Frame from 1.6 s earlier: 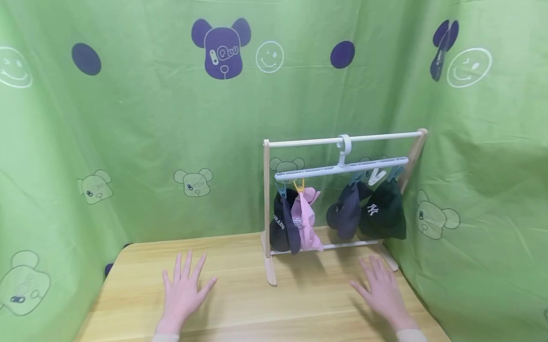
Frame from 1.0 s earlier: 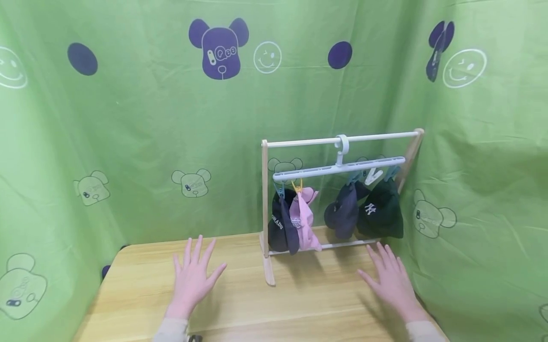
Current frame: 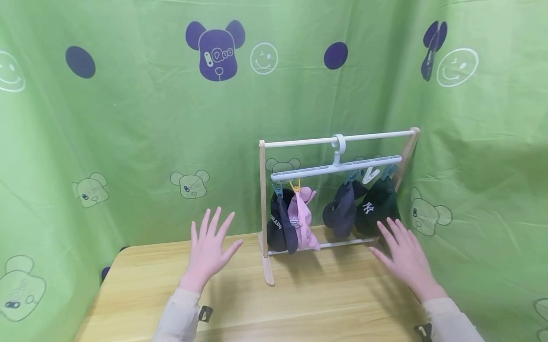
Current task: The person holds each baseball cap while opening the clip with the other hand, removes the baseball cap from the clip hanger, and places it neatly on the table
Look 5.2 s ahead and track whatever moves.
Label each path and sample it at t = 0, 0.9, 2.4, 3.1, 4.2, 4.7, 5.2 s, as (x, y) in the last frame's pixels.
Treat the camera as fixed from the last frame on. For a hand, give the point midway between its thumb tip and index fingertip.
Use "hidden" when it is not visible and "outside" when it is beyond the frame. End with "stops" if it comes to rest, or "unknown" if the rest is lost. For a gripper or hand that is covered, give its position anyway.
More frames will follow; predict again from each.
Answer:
left hand: (252, 225) (268, 201) (302, 154) (308, 150) (318, 151) (317, 152) (313, 152)
right hand: (386, 234) (393, 205) (393, 148) (392, 135) (387, 132) stops

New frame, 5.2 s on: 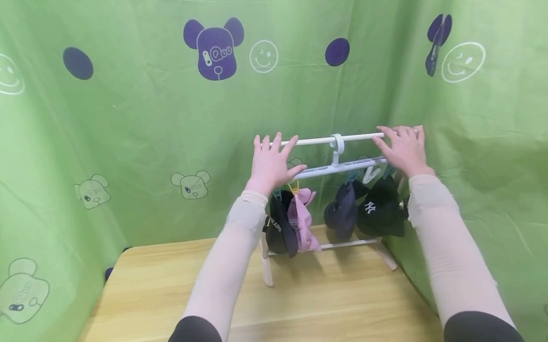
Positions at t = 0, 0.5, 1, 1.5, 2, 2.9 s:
wooden drying rack: (332, 194) (326, 195) (318, 196) (307, 196) (296, 197) (276, 199)
light blue clip hanger: (335, 168) (328, 169) (320, 170) (308, 172) (298, 173) (277, 174)
black baseball cap with white lettering: (281, 225) (273, 227) (266, 228) (256, 229) (246, 229) (227, 232)
left hand: (315, 151) (307, 151) (298, 151) (285, 151) (273, 152) (249, 154)
right hand: (388, 131) (382, 132) (374, 134) (362, 135) (351, 136) (328, 137)

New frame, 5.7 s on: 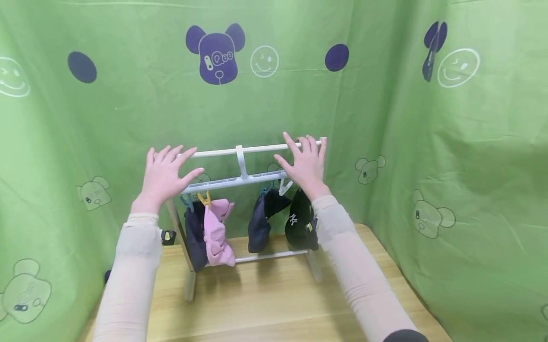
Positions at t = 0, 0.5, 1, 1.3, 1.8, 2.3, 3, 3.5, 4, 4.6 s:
left hand: (214, 159) (206, 167) (203, 182) (200, 192) (194, 203) (191, 215) (194, 227) (199, 235) (205, 237) (205, 232)
right hand: (293, 145) (298, 146) (303, 151) (305, 156) (298, 164) (284, 171) (258, 186) (241, 195) (230, 199) (218, 203)

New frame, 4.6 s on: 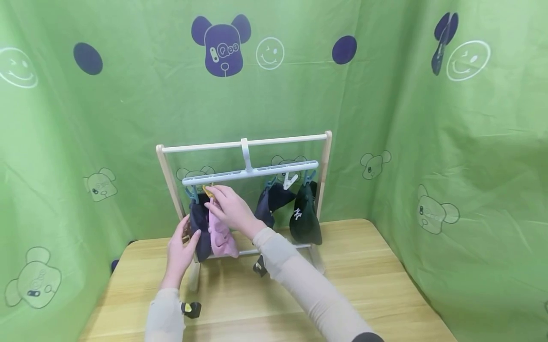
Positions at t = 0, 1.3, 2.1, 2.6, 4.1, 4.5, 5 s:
black baseball cap with white lettering: (200, 229) (199, 239) (201, 247) (204, 249) (199, 247) stops
left hand: (209, 222) (209, 229) (214, 236) (218, 239) (212, 251) (205, 252) (200, 253)
right hand: (221, 195) (208, 202) (207, 209) stops

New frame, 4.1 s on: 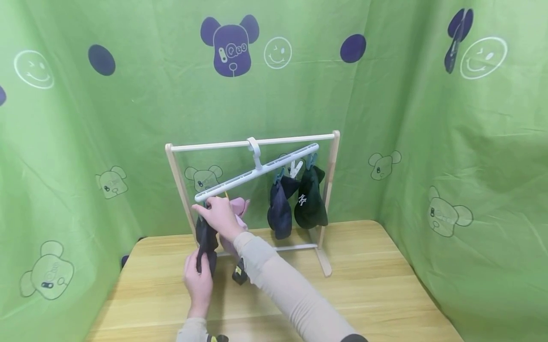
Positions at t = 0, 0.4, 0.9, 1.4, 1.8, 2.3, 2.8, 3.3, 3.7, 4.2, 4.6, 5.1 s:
black baseball cap with white lettering: (206, 245) (204, 246) (202, 246) (202, 246) (201, 247) (201, 248) (196, 252) (194, 252) (187, 253) (180, 256) (174, 257) (167, 261)
left hand: (218, 249) (212, 250) (207, 251) (207, 254) (207, 254) (206, 257) (193, 264) (190, 265) (184, 268) (176, 270) (170, 273) (164, 276)

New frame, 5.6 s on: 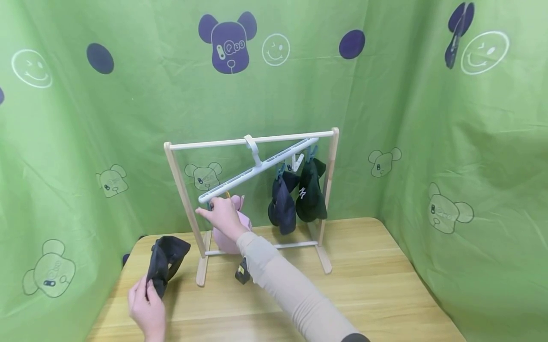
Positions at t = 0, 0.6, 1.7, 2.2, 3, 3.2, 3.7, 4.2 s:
black baseball cap with white lettering: (166, 261) (170, 265) (164, 280) (158, 287) (152, 292) stops
left hand: (164, 276) (169, 278) (175, 284) (175, 289) (173, 296) (173, 297) (179, 300) (183, 301)

